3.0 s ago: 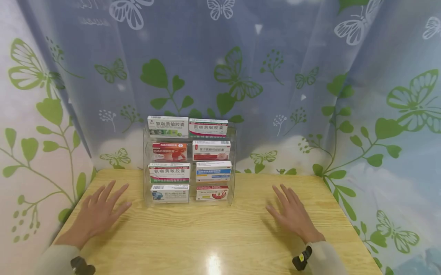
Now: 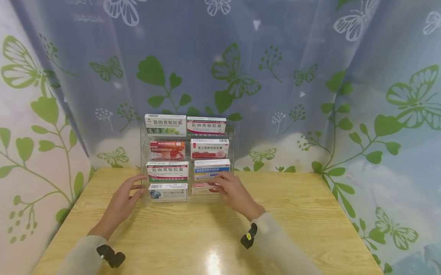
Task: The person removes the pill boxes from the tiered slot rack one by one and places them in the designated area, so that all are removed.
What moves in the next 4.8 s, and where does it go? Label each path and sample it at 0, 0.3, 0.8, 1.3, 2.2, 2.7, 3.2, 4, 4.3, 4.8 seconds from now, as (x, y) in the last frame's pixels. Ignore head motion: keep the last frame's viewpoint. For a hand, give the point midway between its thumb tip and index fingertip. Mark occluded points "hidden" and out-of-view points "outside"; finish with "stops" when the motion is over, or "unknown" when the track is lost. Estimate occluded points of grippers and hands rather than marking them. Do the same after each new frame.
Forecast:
small white pill box with red arc: (208, 189) (217, 186) (246, 185) (259, 201) (256, 204) (254, 201) (252, 189) stops
right hand: (211, 183) (222, 178) (250, 175) (261, 188) (258, 201) (258, 200) (256, 189) (255, 185) (244, 179) (223, 176)

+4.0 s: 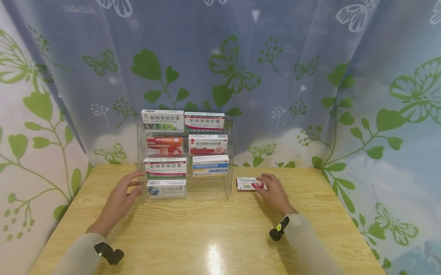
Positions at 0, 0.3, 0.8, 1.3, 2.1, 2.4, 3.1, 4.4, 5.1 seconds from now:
white pill box with blue head picture: (167, 189) (167, 189) (167, 189) (167, 189) (166, 190) (165, 191) (185, 177) (280, 175) (289, 187)
right hand: (254, 181) (243, 175) (222, 172) (195, 180) (183, 184) (181, 184) (202, 170) (292, 166) (300, 175)

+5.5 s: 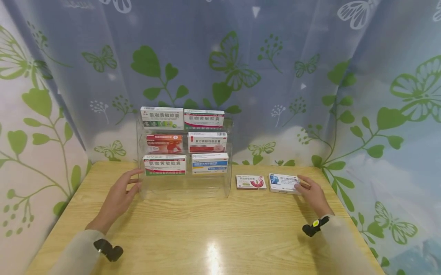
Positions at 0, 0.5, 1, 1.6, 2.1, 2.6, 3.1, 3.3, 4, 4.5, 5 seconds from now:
white pill box with blue and yellow stripes: (209, 163) (209, 163) (209, 163) (209, 163) (209, 163) (209, 163) (209, 163) (209, 163) (203, 165) (208, 150) (240, 150)
right hand: (292, 178) (286, 183) (284, 183) (281, 177) (261, 162) (233, 156) (219, 159) (217, 162) (215, 159) (222, 146) (254, 144)

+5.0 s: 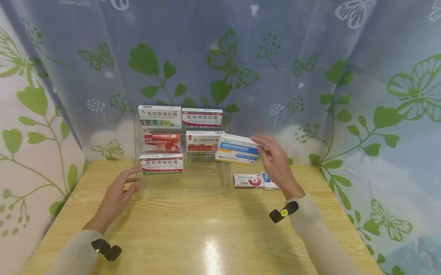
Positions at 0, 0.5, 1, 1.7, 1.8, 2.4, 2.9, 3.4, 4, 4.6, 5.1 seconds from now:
white pill box with blue and yellow stripes: (238, 149) (257, 177) (253, 198) (251, 198) stops
right hand: (253, 143) (267, 167) (262, 185) (260, 192) (260, 194) (258, 197) (258, 196) (252, 178) (228, 161) (202, 154) (184, 156)

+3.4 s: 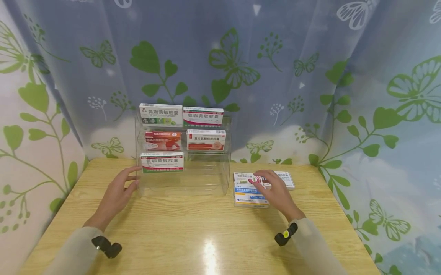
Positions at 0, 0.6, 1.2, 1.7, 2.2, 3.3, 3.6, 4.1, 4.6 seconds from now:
white pill box with magenta and green bands: (162, 162) (162, 162) (162, 162) (162, 162) (160, 163) (187, 150) (213, 146) (258, 153) (285, 173)
right hand: (252, 177) (229, 160) (203, 153) (185, 155) (179, 157) (205, 146) (231, 142) (273, 145) (296, 162)

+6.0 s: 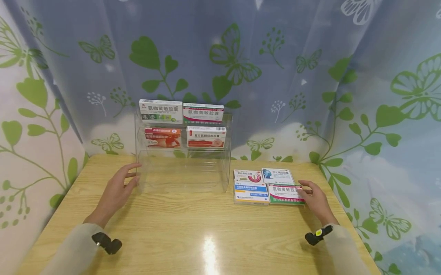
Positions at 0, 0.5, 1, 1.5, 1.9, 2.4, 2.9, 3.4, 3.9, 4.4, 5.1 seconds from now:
white pill box with red band: (206, 137) (206, 137) (206, 137) (206, 137) (206, 137) (206, 137) (206, 137) (203, 138) (203, 129) (227, 127) (258, 176)
right hand: (294, 183) (292, 187) (294, 178) (281, 157) (261, 142) (234, 132) (215, 129) (212, 134) (215, 126) (239, 123) (268, 168)

